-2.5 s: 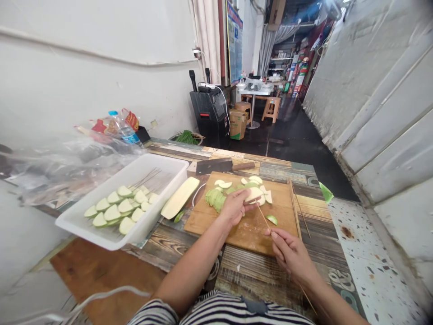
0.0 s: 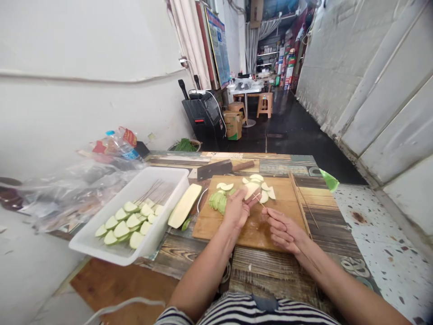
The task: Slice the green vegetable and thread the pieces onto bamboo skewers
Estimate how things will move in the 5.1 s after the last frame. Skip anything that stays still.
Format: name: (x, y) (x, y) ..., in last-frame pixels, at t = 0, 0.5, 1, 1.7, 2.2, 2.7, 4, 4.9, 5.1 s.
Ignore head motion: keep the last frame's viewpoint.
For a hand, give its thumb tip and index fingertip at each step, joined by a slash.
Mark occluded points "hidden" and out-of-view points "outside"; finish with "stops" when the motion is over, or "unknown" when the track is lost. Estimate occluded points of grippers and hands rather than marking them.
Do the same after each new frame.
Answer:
bamboo skewer: (272, 221) (272, 222) (277, 218) (286, 212) (282, 231) (276, 233) stops
half-moon zucchini slice: (252, 190) (251, 190) (258, 192) (279, 195) (277, 219) (272, 225) (271, 226) (271, 225) (270, 222)
half-moon zucchini slice: (247, 212) (247, 212) (247, 212) (247, 212) (249, 194) (244, 190) (244, 191) (247, 192) (251, 193)
left hand: (247, 187)/(248, 187) (249, 186)/(250, 187) (260, 193)/(262, 191) (243, 213)/(250, 209) (248, 189)/(246, 189) (241, 188)/(244, 188) (242, 188)/(243, 191) (246, 189)/(246, 190) (249, 190)/(248, 192)
right hand: (267, 210)/(260, 214) (265, 214)/(258, 215) (271, 210)/(266, 217) (282, 209)/(275, 212) (281, 234)/(274, 235) (277, 236)/(269, 239) (277, 237)/(269, 239) (276, 234)/(270, 239) (276, 233)/(269, 236)

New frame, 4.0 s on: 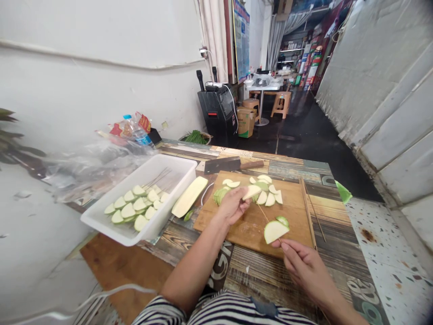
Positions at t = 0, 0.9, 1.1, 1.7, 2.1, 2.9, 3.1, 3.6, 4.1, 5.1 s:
bamboo skewer: (279, 241) (279, 240) (278, 238) (280, 238) (277, 236) (278, 232) (278, 233) (277, 232) (277, 228) (275, 238)
half-moon zucchini slice: (275, 232) (275, 231) (274, 228) (273, 226) (271, 225) (273, 219) (273, 221) (272, 220) (275, 215) (271, 228)
half-moon zucchini slice: (252, 191) (254, 193) (258, 194) (257, 195) (259, 196) (264, 201) (265, 202) (266, 202) (268, 198) (263, 202)
left hand: (250, 188)/(250, 191) (253, 190)/(253, 191) (256, 191)/(255, 192) (253, 188)/(256, 189) (255, 189)/(259, 191) (262, 194)/(265, 198) (264, 195)/(267, 198) (264, 195)/(268, 196) (275, 205)/(278, 207) (260, 193)/(266, 195)
right hand: (281, 245)/(271, 245) (280, 242)/(272, 245) (280, 240)/(272, 242) (280, 238)/(275, 242) (278, 236)/(270, 239) (277, 230)/(273, 234) (276, 232)/(271, 236) (276, 232)/(269, 235) (275, 232)/(268, 233) (275, 237)/(268, 243)

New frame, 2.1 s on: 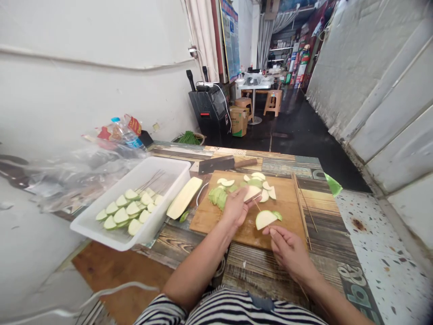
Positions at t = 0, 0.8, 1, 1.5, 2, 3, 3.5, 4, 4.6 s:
bamboo skewer: (271, 230) (272, 226) (272, 227) (271, 226) (271, 222) (269, 232) (272, 230) (309, 215) (303, 217)
half-moon zucchini slice: (265, 219) (266, 214) (266, 216) (266, 215) (268, 210) (265, 222) (268, 219) (308, 204) (302, 206)
half-moon zucchini slice: (252, 192) (258, 197) (259, 198) (259, 198) (261, 194) (256, 198) (265, 205) (307, 190) (300, 192)
left hand: (249, 186)/(252, 187) (255, 190)/(259, 194) (257, 191)/(260, 194) (257, 191)/(261, 192) (268, 200)/(271, 202) (253, 189)/(260, 191) (262, 194)/(269, 198) (271, 200)/(264, 196) (269, 193)/(272, 192)
right hand: (272, 230)/(265, 233) (271, 224)/(267, 228) (270, 226)/(265, 230) (270, 226)/(264, 229) (269, 226)/(262, 228) (269, 231)/(263, 238) (274, 228)/(269, 233) (306, 213)/(297, 216) (299, 217)/(290, 221)

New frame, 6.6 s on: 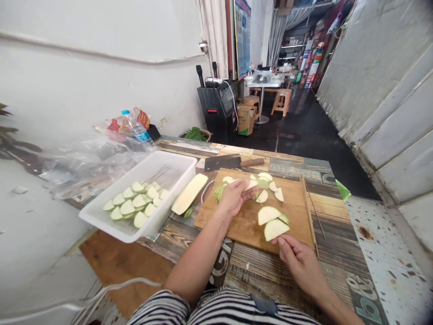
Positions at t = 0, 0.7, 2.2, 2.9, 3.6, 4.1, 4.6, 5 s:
bamboo skewer: (279, 238) (279, 239) (279, 234) (278, 235) (310, 219) (313, 220) (318, 219) (316, 219)
half-moon zucchini slice: (276, 229) (275, 230) (274, 224) (274, 225) (309, 209) (311, 210) (317, 209) (315, 209)
half-moon zucchini slice: (268, 215) (268, 215) (267, 211) (268, 212) (307, 194) (308, 196) (315, 195) (313, 196)
half-moon zucchini slice: (252, 185) (255, 186) (257, 189) (259, 192) (304, 182) (305, 184) (312, 184) (310, 185)
left hand: (250, 181)/(252, 182) (253, 184)/(255, 182) (254, 186)/(257, 184) (258, 186)/(257, 188) (261, 191)/(262, 185) (267, 202)/(263, 198) (269, 208)/(265, 205) unknown
right hand: (279, 240)/(273, 246) (277, 239)/(272, 246) (281, 229)/(276, 238) (277, 234)/(271, 239) (306, 219)/(299, 220) (310, 218)/(301, 219) (315, 217)/(307, 217) (315, 216)/(306, 218)

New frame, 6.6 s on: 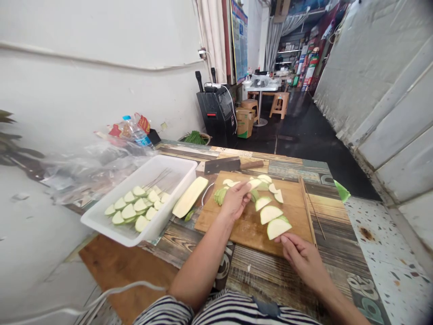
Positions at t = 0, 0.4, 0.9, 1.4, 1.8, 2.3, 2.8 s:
half-moon zucchini slice: (254, 184) (254, 185) (255, 185) (259, 190) (260, 191) stops
left hand: (253, 185)/(253, 181) (251, 184)/(251, 184) (252, 184)/(252, 185) (258, 188)/(257, 189) (260, 189)/(257, 192) stops

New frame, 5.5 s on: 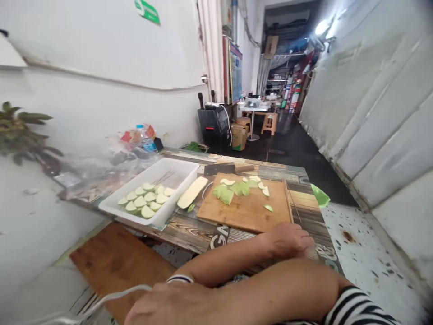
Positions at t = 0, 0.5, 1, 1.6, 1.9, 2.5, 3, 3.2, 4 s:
bamboo skewer: (296, 208) (296, 208) (296, 208) (296, 206) (300, 201) (287, 200) (275, 200) (269, 200) (262, 203)
half-moon zucchini slice: hidden hidden hidden hidden hidden hidden (261, 175) (250, 176) (243, 176)
left hand: (308, 247)/(305, 245) (305, 251)/(301, 249) (255, 175)/(257, 174) (266, 195)/(268, 191) (255, 178)/(261, 177) (271, 203)/(275, 203) (262, 171)/(267, 175) (247, 169)/(252, 177) (245, 176)/(245, 176)

